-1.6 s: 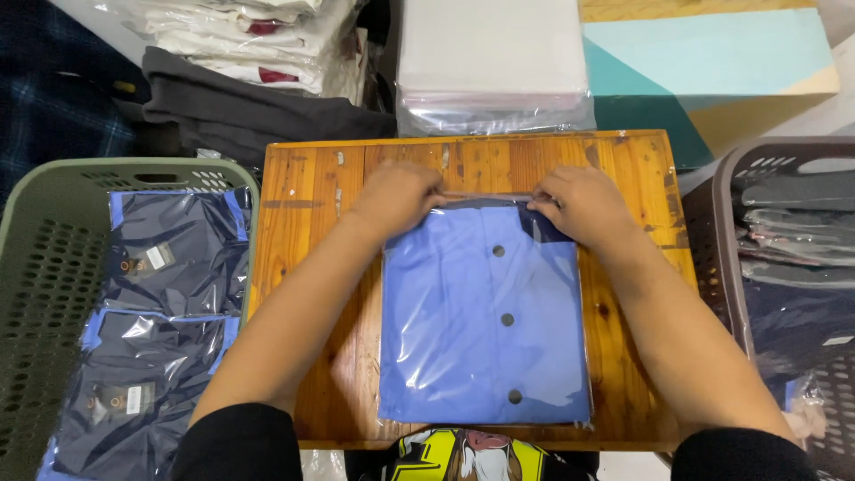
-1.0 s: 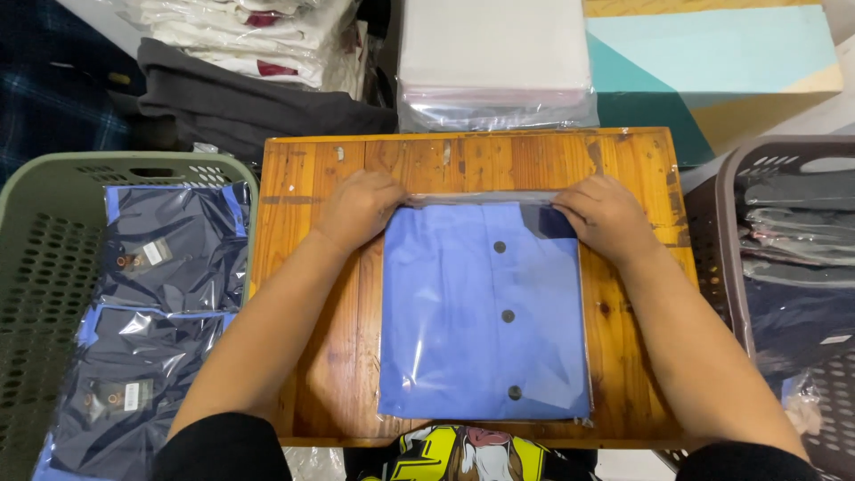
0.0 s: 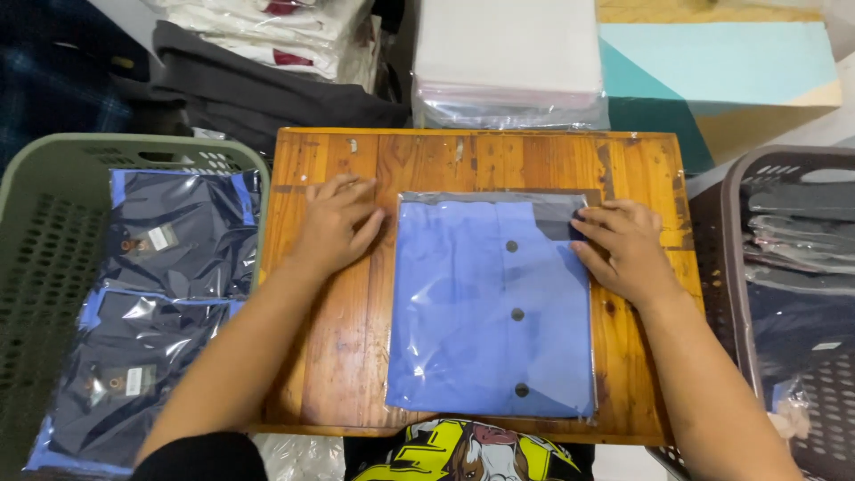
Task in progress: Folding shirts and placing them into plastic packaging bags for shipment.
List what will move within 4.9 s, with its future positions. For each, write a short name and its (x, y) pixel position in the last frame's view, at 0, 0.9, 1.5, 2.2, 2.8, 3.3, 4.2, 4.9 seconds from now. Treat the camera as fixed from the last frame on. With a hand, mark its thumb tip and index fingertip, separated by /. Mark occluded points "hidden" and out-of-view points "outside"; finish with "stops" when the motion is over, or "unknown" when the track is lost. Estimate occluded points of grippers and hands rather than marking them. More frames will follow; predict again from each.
bagged navy and blue shirt: (492, 303) (510, 191) (427, 288) (351, 268) (141, 272) (174, 248) stops
folded navy and blue shirt: (806, 334) (806, 334) (806, 334) (806, 334) (806, 334) (806, 334) outside outside
wrinkled clear plastic bag: (806, 334) (806, 334) (806, 334) (806, 334) (806, 334) (806, 334) outside outside
left hand: (381, 215)/(381, 211) (448, 164)/(447, 174) (436, 354)/(411, 325) (254, 361)/(262, 316) (171, 335)/(138, 309) (353, 413)/(348, 338) (641, 447)/(683, 384) (721, 444)/(743, 354)
right hand: (576, 241)/(572, 225) (548, 251)/(483, 246) (544, 270)/(544, 277) (415, 216)/(422, 201) (154, 216)/(121, 185) (560, 266)/(557, 235) (763, 310)/(762, 326) outside

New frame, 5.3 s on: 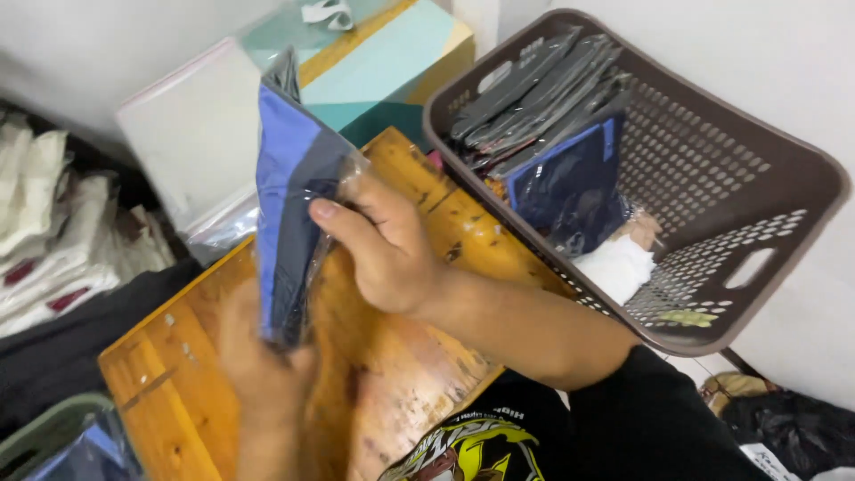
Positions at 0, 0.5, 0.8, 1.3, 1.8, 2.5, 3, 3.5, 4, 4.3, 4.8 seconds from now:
folded navy and blue shirt: (297, 200) (299, 312) (293, 310) (302, 317) (314, 329) (329, 292) (328, 276) (335, 292) (346, 315) (350, 311) (305, 353)
wrinkled clear plastic bag: (301, 200) (291, 315) (284, 315) (291, 323) (288, 345) (296, 325) (302, 312) (303, 330) (309, 341) (319, 333) (357, 278)
left hand: (292, 320)/(283, 288) (379, 425)/(343, 383) (345, 395)/(345, 386) (269, 420)/(274, 415) outside/(245, 454) (301, 429)/(288, 428) (310, 415)/(297, 420) (331, 377)/(313, 361) (304, 380)/(262, 379) (291, 357)/(294, 349) (228, 407)/(232, 407)
right hand: (322, 207)/(303, 201) (437, 309)/(445, 301) (369, 374)/(342, 365) (365, 377)/(353, 352) (350, 363)/(348, 338) (354, 313)/(343, 282) (336, 321)/(344, 315) (318, 333)/(321, 329) (378, 248)/(393, 236) (387, 244)/(390, 251) (433, 191)/(429, 192)

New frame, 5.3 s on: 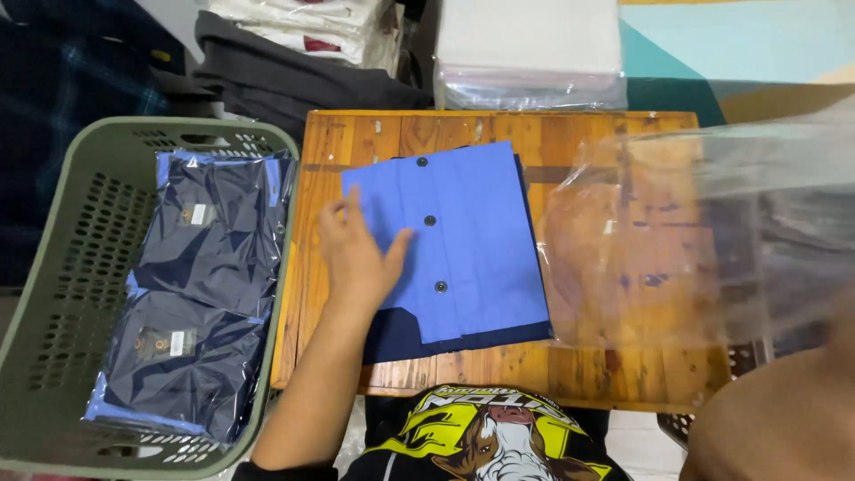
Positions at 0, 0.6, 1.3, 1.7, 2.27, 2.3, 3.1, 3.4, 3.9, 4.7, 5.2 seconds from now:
wrinkled clear plastic bag: (533, 235) (485, 235) (482, 204) (483, 252) (492, 257) (491, 257) (492, 267) (486, 267) (493, 273) (440, 325) (355, 284)
left hand: (407, 235)/(364, 194) (395, 216)/(408, 217) (401, 253)/(404, 240) (363, 234)/(346, 219) (385, 260)/(396, 239) (382, 260)/(393, 236) (357, 205)/(346, 177) (388, 253)/(357, 196) (387, 268)/(381, 223) (293, 416)/(325, 316) (333, 330)/(330, 304)

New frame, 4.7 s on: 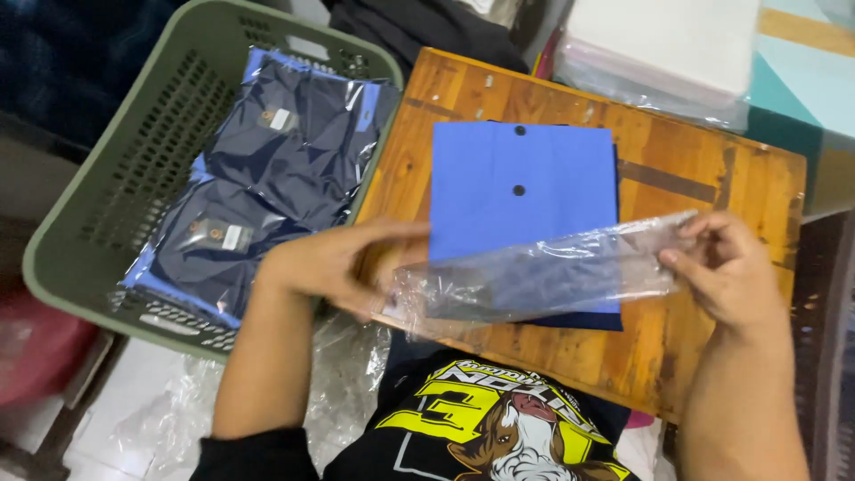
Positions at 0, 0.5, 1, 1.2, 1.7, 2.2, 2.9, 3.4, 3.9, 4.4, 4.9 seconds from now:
wrinkled clear plastic bag: (541, 274) (468, 210) (433, 267) (422, 308) (331, 390) (248, 370) hidden hidden hidden hidden hidden
clear self-seal plastic bag: hidden hidden hidden hidden hidden hidden hidden hidden (663, 24) (663, 24) outside
left hand: (388, 318)/(433, 232) (432, 250)/(436, 224) (409, 355)/(403, 292) (398, 370)/(393, 329) (316, 413)/(320, 410) (270, 359)/(234, 352) (328, 374)/(311, 363) (326, 332)/(308, 321) (426, 340)/(406, 351) (595, 178)/(603, 170) (664, 97)/(677, 76)
right hand: (666, 259)/(680, 236) (497, 248)/(566, 151) (470, 360)/(479, 256) (466, 351)/(458, 313) (345, 389)/(341, 364) (332, 384)/(312, 369) (493, 255)/(489, 221) (519, 258)/(526, 215) (672, 114)/(689, 91) (708, 112)/(708, 107) (753, 61)/(752, 65)

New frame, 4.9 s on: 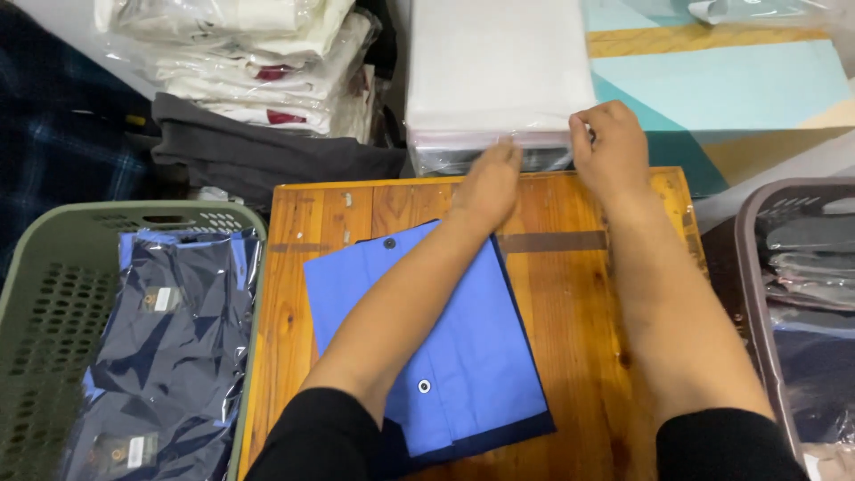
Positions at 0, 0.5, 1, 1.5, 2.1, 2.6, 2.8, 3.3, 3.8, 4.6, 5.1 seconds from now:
clear self-seal plastic bag: (500, 69) (504, 62) (504, 65) (506, 65) (512, 67) (522, 62) (535, 103) (487, 348) (455, 419) (405, 424) (388, 469)
left hand: (513, 172)/(517, 148) (506, 130)/(501, 130) (498, 128)/(498, 125) (496, 129)/(497, 129) (497, 138)/(499, 136) (508, 152)/(502, 152) (514, 210)/(511, 208) outside (417, 298)/(398, 250) (337, 298)/(334, 298) (383, 324)/(385, 322)
right hand: (576, 120)/(578, 121) (568, 129)/(567, 126) (558, 138)/(558, 135) (519, 163)/(518, 152) (515, 164)/(518, 135) (499, 163)/(511, 135) (502, 166)/(511, 126) (535, 215)/(533, 185) (497, 296)/(454, 234) (470, 296)/(501, 272) (447, 300)/(445, 271)

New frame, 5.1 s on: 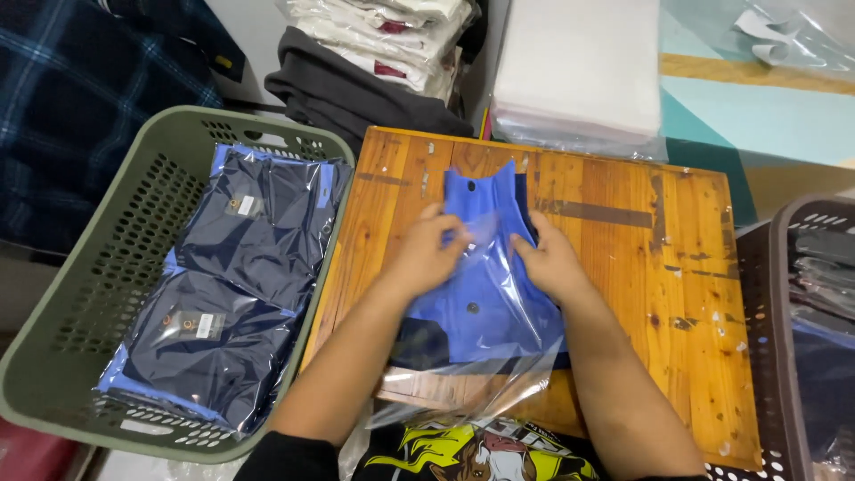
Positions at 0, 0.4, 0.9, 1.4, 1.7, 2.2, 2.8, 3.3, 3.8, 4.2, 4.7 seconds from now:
folded navy and blue shirt: (481, 274) (519, 273) (617, 237) (677, 286) (570, 298) (533, 302) (541, 303) (557, 283) (566, 281) (561, 282) (550, 284)
clear self-seal plastic bag: (468, 334) (512, 341) (613, 333) (450, 247) (448, 258) (468, 233) (502, 232) (502, 232) (502, 232) (502, 232) (466, 251)
left hand: (466, 237)/(465, 238) (551, 293)/(545, 289) (498, 265)/(504, 266) (337, 186)/(340, 192) (356, 183)/(358, 188) (489, 245)/(463, 216) (545, 251)/(539, 231) (510, 236)/(483, 219) (495, 290)/(501, 248) (493, 330)/(493, 251) (446, 285)/(442, 238)
right hand: (514, 237)/(515, 215) (563, 212)/(543, 209) (662, 207)/(667, 182) (765, 217)/(761, 175) (654, 216)/(648, 189) (563, 245)/(561, 231) (499, 219)/(507, 222) (637, 239)/(647, 242) (621, 269)/(645, 242) (613, 291)/(637, 261) (559, 251)/(578, 210)

